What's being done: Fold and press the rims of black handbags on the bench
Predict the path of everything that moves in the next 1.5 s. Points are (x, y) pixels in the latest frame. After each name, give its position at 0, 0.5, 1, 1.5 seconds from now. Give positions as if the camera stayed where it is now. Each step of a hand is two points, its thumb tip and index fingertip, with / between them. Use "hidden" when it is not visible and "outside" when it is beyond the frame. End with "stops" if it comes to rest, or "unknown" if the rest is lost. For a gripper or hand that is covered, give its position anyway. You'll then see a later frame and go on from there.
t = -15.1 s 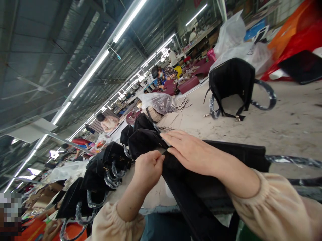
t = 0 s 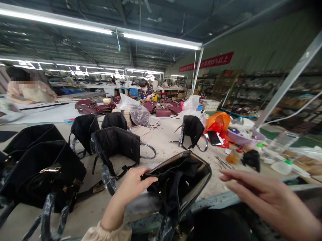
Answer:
black handbag with plastic-wrapped handles: (179, 184) (177, 189) (175, 189) (176, 183)
right hand: (229, 186)/(222, 174) (168, 153)/(164, 153) (158, 170)/(168, 177) unknown

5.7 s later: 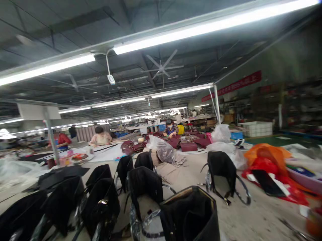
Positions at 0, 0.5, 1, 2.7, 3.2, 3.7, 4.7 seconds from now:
black handbag with plastic-wrapped handles: (190, 218) (190, 218) (190, 218) (190, 218) (190, 218) (188, 222) (187, 228)
black cloth scrap: hidden hidden outside hidden hidden (261, 232) (261, 232)

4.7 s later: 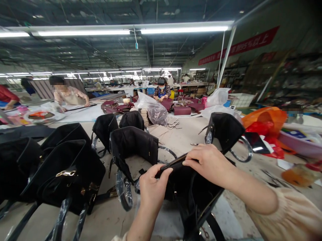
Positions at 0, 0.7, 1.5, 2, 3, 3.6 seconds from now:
black handbag with plastic-wrapped handles: (196, 195) (195, 202) (195, 202) (195, 200) (194, 195) (195, 196)
left hand: (168, 168)/(169, 169) (168, 169)/(169, 168) (170, 170)/(170, 166) (169, 168)/(168, 166) (170, 168)/(168, 168) (177, 170)/(177, 167)
right hand: (184, 161)/(189, 165) (183, 171)/(169, 166) (183, 171)/(172, 171) (182, 168)/(179, 171) (181, 159)/(187, 162) (183, 160)/(188, 162)

